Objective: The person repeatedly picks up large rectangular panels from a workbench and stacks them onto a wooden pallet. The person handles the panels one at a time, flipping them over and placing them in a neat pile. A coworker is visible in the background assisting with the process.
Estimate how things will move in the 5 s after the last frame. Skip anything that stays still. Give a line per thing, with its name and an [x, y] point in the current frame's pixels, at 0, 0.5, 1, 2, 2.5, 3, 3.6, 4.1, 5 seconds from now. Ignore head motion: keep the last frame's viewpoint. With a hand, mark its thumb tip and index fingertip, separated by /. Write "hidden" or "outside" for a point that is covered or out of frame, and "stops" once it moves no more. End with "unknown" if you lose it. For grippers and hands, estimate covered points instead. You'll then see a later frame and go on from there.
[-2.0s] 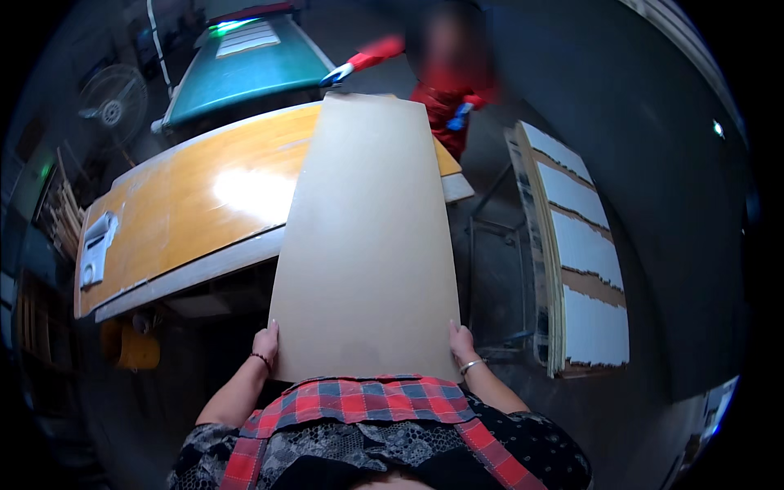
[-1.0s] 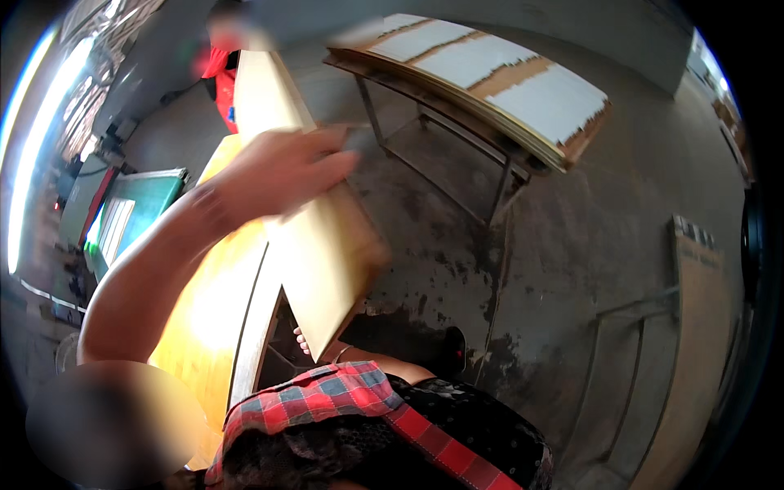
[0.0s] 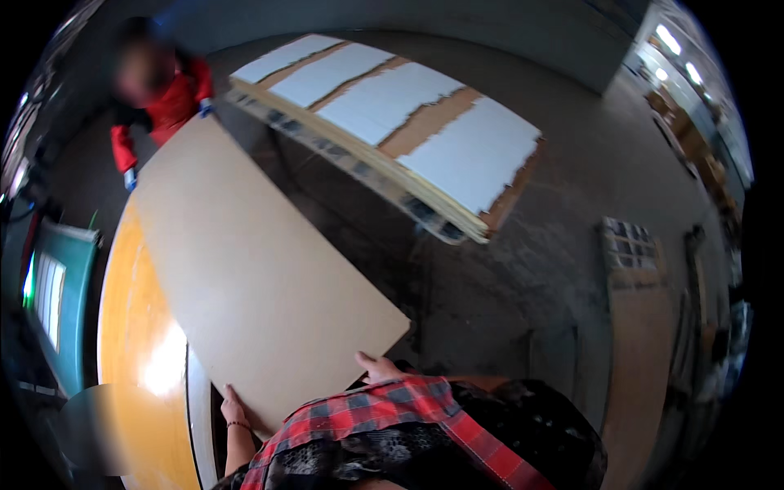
plain tan fiberboard panel: [251, 269] [365, 180] [439, 114] [379, 95] [191, 330] [100, 333] [77, 339] [96, 345] [177, 389]
left hand: [227, 384]/[242, 394] [280, 302]/[292, 311] [428, 196]/[409, 211] [398, 213]/[406, 215] [195, 438]/[209, 439] [133, 435]/[144, 436] [104, 412]/[111, 415] [140, 430]/[151, 431] outside
right hand: [358, 352]/[354, 349] [473, 221]/[459, 218] [532, 164]/[537, 172] [524, 64]/[522, 80] [362, 277]/[368, 286] [206, 275]/[214, 286] [110, 284]/[118, 285] [135, 301]/[146, 301] [297, 346]/[315, 344]

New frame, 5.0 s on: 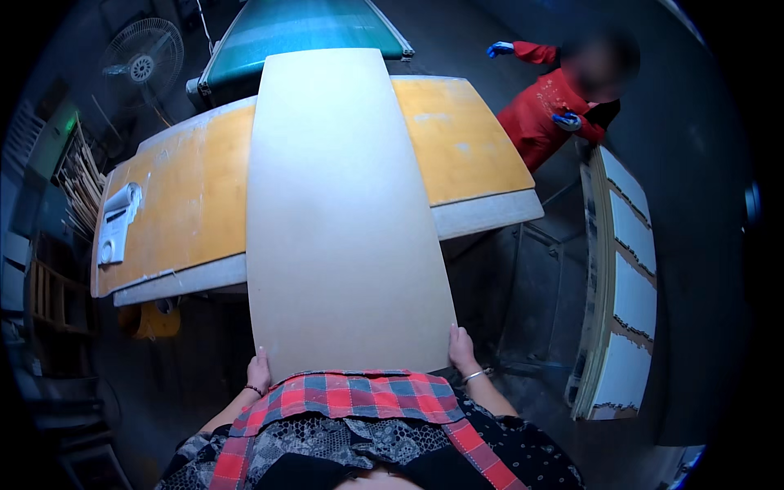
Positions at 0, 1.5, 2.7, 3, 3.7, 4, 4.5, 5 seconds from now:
plain tan fiberboard panel: [339, 208] [473, 210] hidden hidden hidden hidden hidden [626, 351]
tan panel with white paint streak: hidden hidden [482, 271] [514, 261] [605, 316] [609, 318] [629, 318] [569, 294]
left hand: [263, 346]/[269, 359] [480, 322]/[489, 292] [416, 302]/[399, 305] [453, 282]/[438, 290] [591, 346]/[572, 343] [590, 362]/[579, 361] [597, 374]/[587, 368] [503, 373]/[503, 373]
right hand: [452, 325]/[453, 337] [399, 310]/[379, 303] [496, 396]/[492, 388] [543, 388]/[539, 378] [625, 413]/[618, 409] [650, 397]/[642, 397] [656, 399]/[647, 397] [618, 408]/[613, 406]

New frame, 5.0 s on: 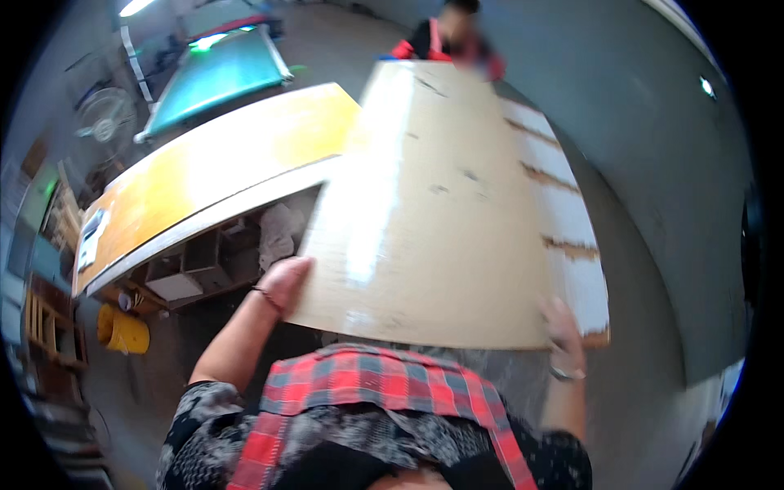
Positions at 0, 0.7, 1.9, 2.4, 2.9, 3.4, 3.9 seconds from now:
tan panel with white paint streak: [429, 202] [310, 214] [302, 203] [314, 198] [309, 197] [303, 206] [308, 211]
left hand: [310, 262]/[322, 269] [212, 278]/[215, 284] [241, 262]/[238, 272] [253, 259]/[247, 267] [255, 272]/[245, 277] [233, 280]/[223, 284] [226, 284]/[216, 281]
right hand: [542, 299]/[536, 301] [354, 304]/[360, 317] [261, 378]/[264, 378] [552, 359]/[570, 377] [576, 330]/[590, 349] [506, 335]/[540, 332] [497, 336]/[527, 338]

